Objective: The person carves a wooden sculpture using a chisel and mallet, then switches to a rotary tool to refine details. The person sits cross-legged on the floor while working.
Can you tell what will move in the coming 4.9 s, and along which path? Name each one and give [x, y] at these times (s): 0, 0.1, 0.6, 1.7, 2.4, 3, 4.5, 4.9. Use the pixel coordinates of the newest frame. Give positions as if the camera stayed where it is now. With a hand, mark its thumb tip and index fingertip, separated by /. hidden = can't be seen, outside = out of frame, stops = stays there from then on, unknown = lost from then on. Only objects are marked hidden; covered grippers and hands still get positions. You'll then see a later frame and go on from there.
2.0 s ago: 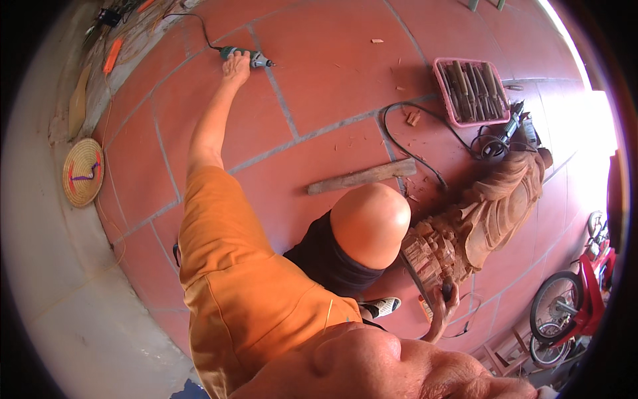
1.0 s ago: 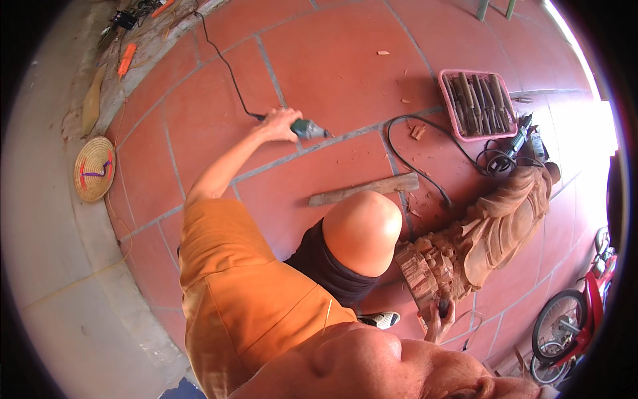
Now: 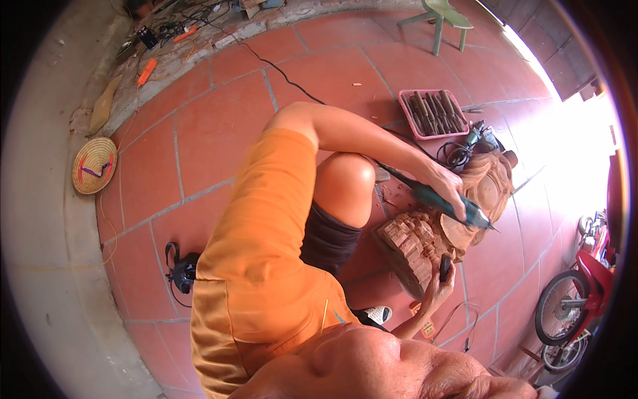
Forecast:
green corded rotary tool: [451, 203] [470, 228] [478, 286] [418, 197] [418, 198] [410, 204] [371, 211] [373, 212]
small black handheld device: [445, 267] [446, 268] [449, 276] [443, 290] [429, 288] [405, 300] [415, 297] [415, 297]
left hand: [458, 221]/[444, 213] [477, 246]/[461, 234] [480, 301]/[470, 286] [399, 200]/[411, 186] [398, 193]/[413, 183] [387, 191]/[404, 182] [344, 197]/[383, 200] [344, 197]/[386, 202]
right hand: [438, 264]/[444, 260] [440, 266]/[446, 262] [443, 275]/[451, 272] [442, 291]/[449, 293] [434, 296]/[433, 288] [413, 294]/[414, 290] [375, 214]/[369, 200] [377, 216]/[369, 204]

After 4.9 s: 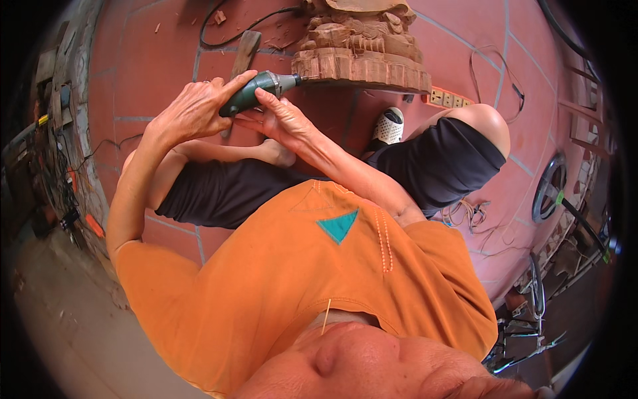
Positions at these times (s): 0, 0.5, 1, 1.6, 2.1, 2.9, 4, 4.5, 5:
green corded rotary tool: [255, 91] [253, 91] [253, 89] [254, 83] [254, 79] [254, 76] [255, 84] [255, 74] [261, 66]
left hand: [220, 117]/[252, 69] [221, 116]/[253, 69] [222, 111]/[255, 67] [222, 108]/[253, 62] [222, 102]/[253, 59] [222, 99]/[254, 56] [223, 108]/[255, 63] [197, 100]/[211, 43] [192, 98]/[204, 64]
right hand: [258, 90]/[245, 89] [256, 92]/[244, 88] [255, 90]/[247, 82] [256, 82]/[245, 78] [256, 79]/[244, 77] [257, 75]/[247, 70] [256, 81]/[247, 77] [278, 65]/[268, 60] [294, 55]/[285, 50]

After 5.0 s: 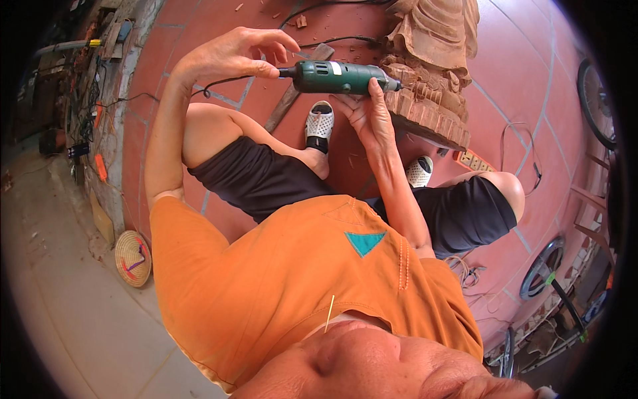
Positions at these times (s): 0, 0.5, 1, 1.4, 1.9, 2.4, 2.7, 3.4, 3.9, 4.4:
green corded rotary tool: [342, 78] [340, 79] [330, 86] [334, 93] [336, 96] [337, 94] [337, 93] [339, 93] [341, 88] [344, 82]
left hand: [276, 78]/[297, 54] [294, 84]/[308, 59] [302, 117]/[334, 70] [295, 106]/[340, 74] [300, 107]/[352, 79] [305, 109]/[351, 78] [299, 104]/[350, 76] [304, 105]/[353, 76] [305, 98]/[355, 69] [311, 94]/[354, 63]
right hand: [370, 80]/[360, 73] [371, 79]/[357, 73] [344, 88]/[334, 80] [335, 92]/[326, 83] [342, 96]/[330, 85] [342, 95]/[325, 85] [342, 94]/[327, 85] [347, 91]/[331, 84] [347, 87]/[332, 77] [349, 80]/[335, 72]

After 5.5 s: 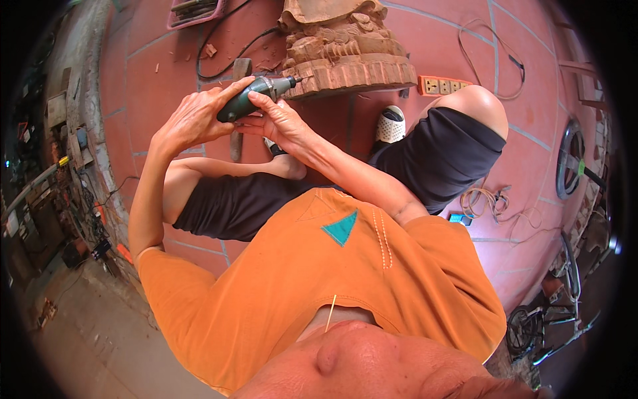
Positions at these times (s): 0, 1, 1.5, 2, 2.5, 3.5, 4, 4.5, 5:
green corded rotary tool: [252, 96] [254, 108] [252, 97] [253, 97] [253, 105] [249, 110] [239, 106] [242, 100] [242, 100]
left hand: [227, 124]/[251, 74] [229, 135]/[255, 87] [226, 124]/[252, 75] [228, 125]/[251, 75] [226, 133]/[252, 82] [225, 141]/[248, 90] [206, 149]/[208, 96] [187, 125]/[198, 106] [202, 139]/[204, 104]
right hand: [252, 94]/[246, 89] [255, 106]/[248, 101] [253, 94]/[246, 89] [252, 94]/[246, 92] [253, 103]/[246, 99] [251, 107]/[242, 105] [260, 89]/[249, 89] [266, 81]/[256, 82] [270, 79]/[258, 78]

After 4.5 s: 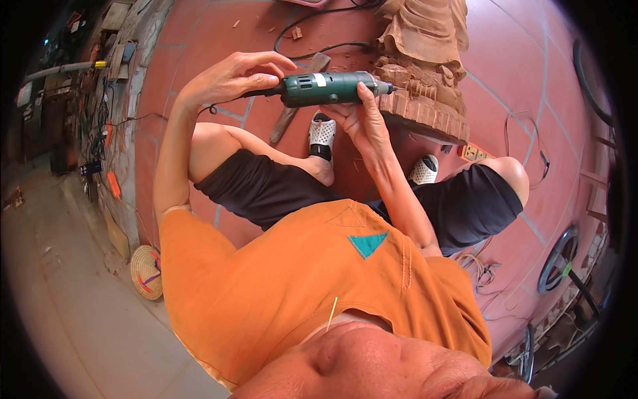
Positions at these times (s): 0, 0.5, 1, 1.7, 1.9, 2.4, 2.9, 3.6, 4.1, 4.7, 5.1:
green corded rotary tool: [332, 88] [332, 88] [322, 92] [325, 93] [325, 94] [328, 94] [329, 94] [317, 96] [307, 94] [313, 97] [317, 96]
left hand: [279, 80]/[293, 70] [285, 101]/[302, 72] [277, 114]/[296, 78] [278, 117]/[303, 80] [275, 117]/[305, 81] [275, 116]/[308, 83] [281, 117]/[309, 85] [285, 129]/[312, 77] [269, 118]/[308, 78] [279, 112]/[311, 87] [284, 107]/[318, 85]
right hand: [359, 84]/[343, 80] [363, 83]/[346, 77] [349, 86]/[333, 81] [351, 85]/[339, 82] [351, 86]/[338, 83] [354, 84]/[343, 82] [354, 84]/[344, 81] [331, 88]/[323, 86] [312, 91]/[303, 87] [320, 95]/[303, 93] [324, 94]/[306, 92]

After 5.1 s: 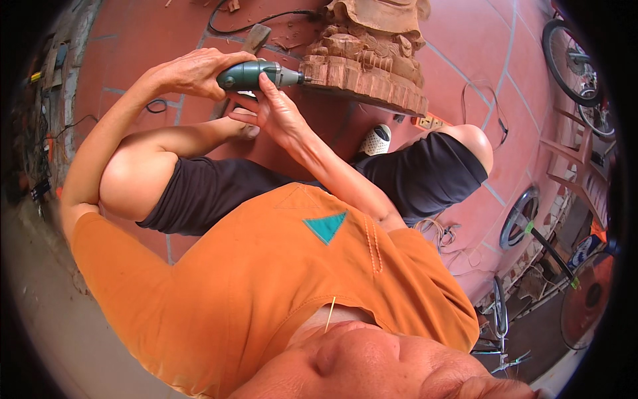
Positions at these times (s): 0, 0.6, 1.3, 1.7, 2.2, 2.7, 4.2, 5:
green corded rotary tool: [255, 76] [259, 75] [261, 72] [261, 70] [261, 69] [262, 65] [262, 62] [261, 74]
left hand: [218, 93]/[256, 63] [219, 90]/[259, 62] [226, 88]/[261, 60] [225, 87]/[261, 59] [225, 85]/[260, 57] [226, 83]/[260, 55] [226, 81]/[257, 53] [223, 92]/[258, 65]
right hand: [264, 73]/[242, 72] [269, 71]/[246, 69] [270, 69]/[248, 65] [270, 68]/[249, 64] [270, 66]/[249, 62] [271, 62]/[250, 59] [272, 59]/[251, 57] [270, 70]/[250, 67]

